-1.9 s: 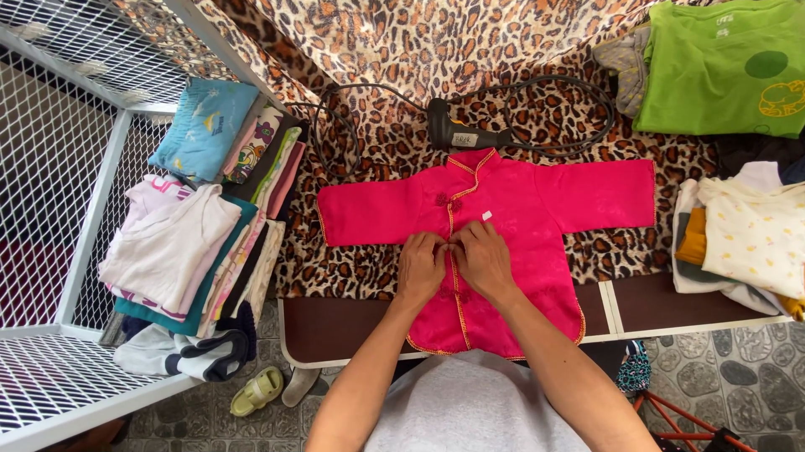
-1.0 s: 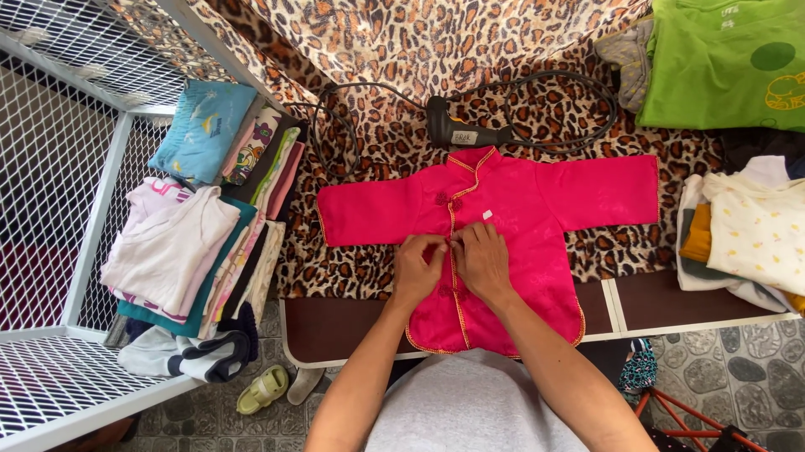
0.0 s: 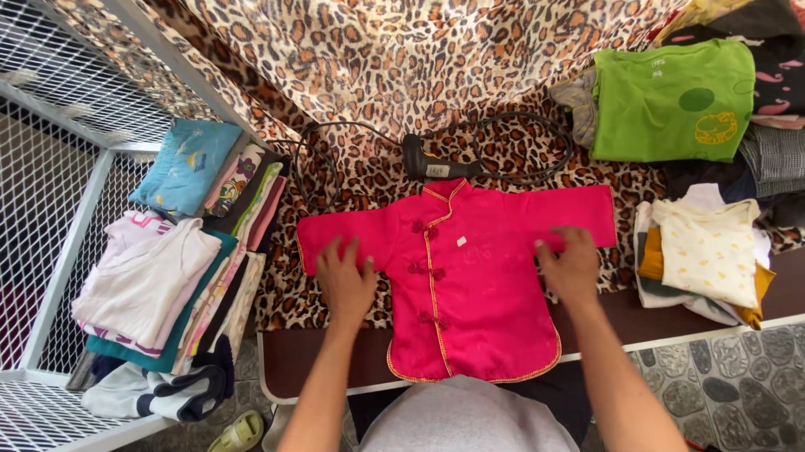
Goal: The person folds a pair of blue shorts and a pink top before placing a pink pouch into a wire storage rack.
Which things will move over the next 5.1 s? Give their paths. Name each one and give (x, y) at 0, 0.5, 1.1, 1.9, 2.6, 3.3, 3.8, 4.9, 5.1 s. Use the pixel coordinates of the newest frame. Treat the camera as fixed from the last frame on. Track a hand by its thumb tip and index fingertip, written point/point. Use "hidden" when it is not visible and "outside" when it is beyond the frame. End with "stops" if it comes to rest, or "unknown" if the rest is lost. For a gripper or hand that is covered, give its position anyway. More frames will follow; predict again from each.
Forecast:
pink satin top with gold trim: (465, 274) (465, 275) (463, 234) (463, 245) stops
left hand: (369, 257)/(356, 241) (374, 228)/(369, 220) (397, 272)/(375, 247) (419, 294)/(419, 296) (412, 284)/(420, 284) (414, 290)/(416, 289) (414, 291)/(418, 292) (422, 304)/(430, 292) (425, 308)/(432, 297)
right hand: (540, 243)/(554, 230) (534, 217)/(533, 198) (525, 241)/(548, 219) (438, 292)/(435, 287) (429, 288)/(427, 286) (427, 288)/(424, 286) (424, 287)/(427, 284) (435, 304)/(436, 282) (472, 299)/(472, 285)

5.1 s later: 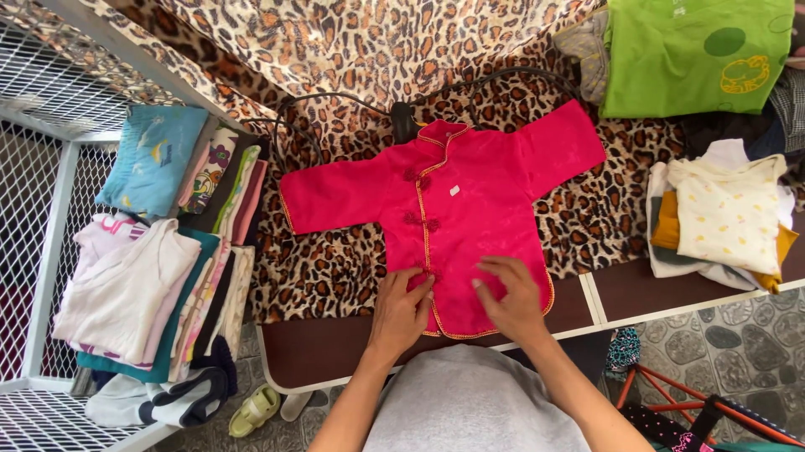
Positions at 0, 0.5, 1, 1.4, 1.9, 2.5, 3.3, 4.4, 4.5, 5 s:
left hand: (428, 292)/(435, 280) (398, 284)/(396, 264) (361, 267)/(359, 255) (387, 213)/(377, 176) (445, 239)/(431, 202) (448, 236)/(433, 200) (318, 224)/(287, 220) (448, 205)/(424, 172) (432, 223)/(423, 192) (393, 306)/(404, 300)
right hand: (476, 280)/(477, 266) (534, 273)/(539, 255) (538, 260)/(555, 241) (535, 262)/(552, 240) (555, 173)/(568, 160) (450, 235)/(448, 208) (457, 234)/(465, 199) (459, 233)/(463, 200) (471, 228)/(470, 197) (557, 279)/(536, 282)

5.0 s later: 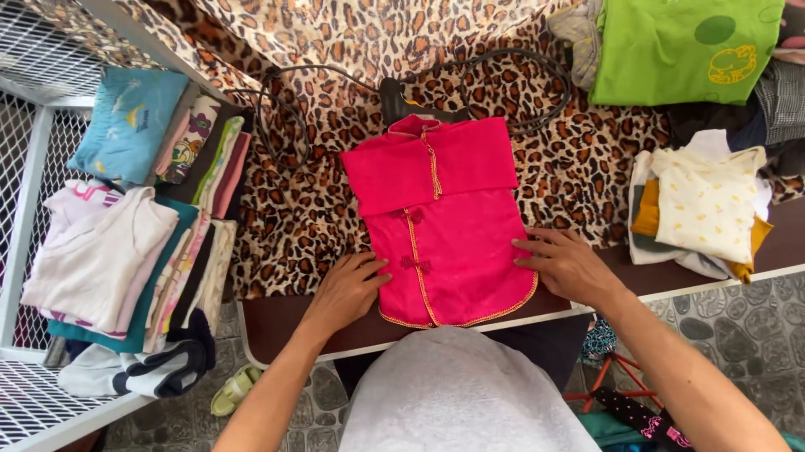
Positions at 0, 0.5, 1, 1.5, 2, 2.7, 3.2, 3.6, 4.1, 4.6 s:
pink satin top with gold trim: (443, 220) (442, 228) (436, 209) (437, 209) (438, 211) (439, 210) (436, 209) (436, 200) (430, 205) (428, 217)
left hand: (375, 286)/(386, 280) (360, 265)/(371, 268) (373, 231)/(350, 202) (436, 213)/(431, 176) (436, 213)/(431, 176) (436, 212)/(430, 176) (385, 277)/(388, 259) (368, 229)/(373, 217) (420, 207)/(413, 205) (421, 231)/(379, 175)
right hand: (538, 264)/(518, 267) (532, 230)/(524, 237) (501, 194)/(520, 166) (440, 206)/(441, 173) (437, 206)/(440, 173) (438, 205)/(441, 172) (499, 261)/(494, 235) (513, 217)/(510, 216) (459, 224)/(441, 202) (443, 233)/(470, 202)

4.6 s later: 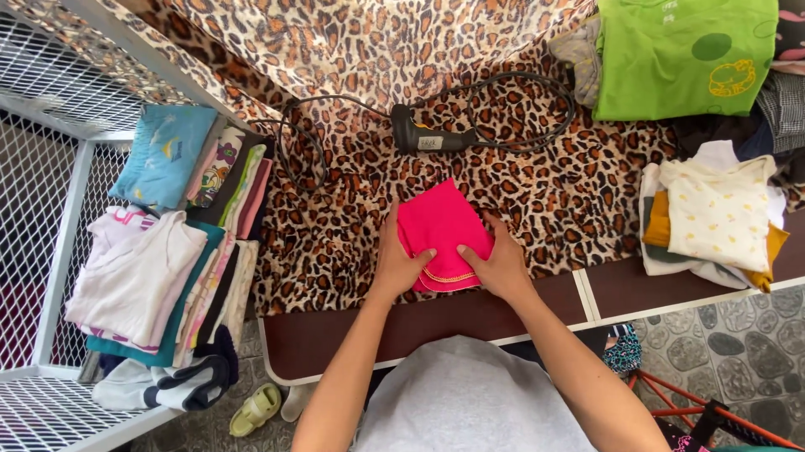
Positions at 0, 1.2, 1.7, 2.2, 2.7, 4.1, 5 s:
pink satin top with gold trim: (443, 235) (440, 235) (444, 236) (445, 219) (442, 228) (445, 227) (60, 303)
left hand: (436, 248)/(395, 195) (427, 244)/(420, 219) (428, 238)/(402, 207) (416, 180)/(415, 169) (439, 206)/(454, 186) (422, 249)/(415, 209) (120, 325)/(37, 319)
right hand: (458, 250)/(483, 219) (461, 219)/(484, 203) (448, 215)/(447, 198) (479, 213)/(477, 228) (458, 220)/(458, 189) (467, 227)/(500, 189) (120, 253)/(55, 238)

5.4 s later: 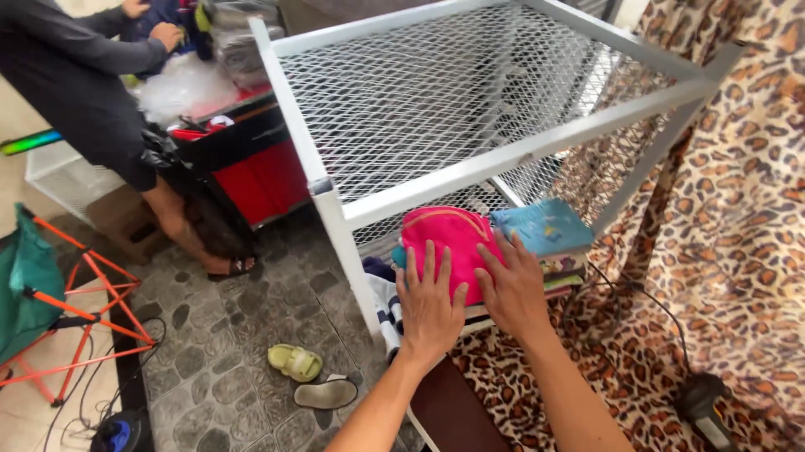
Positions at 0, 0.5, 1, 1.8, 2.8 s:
left hand: (466, 280)/(449, 250) (505, 328)/(505, 300) (485, 298)/(481, 291) (533, 263)/(529, 244) outside
right hand: (474, 268)/(475, 247) (519, 314)/(524, 287) (493, 296)/(491, 287) (567, 259)/(557, 226) outside

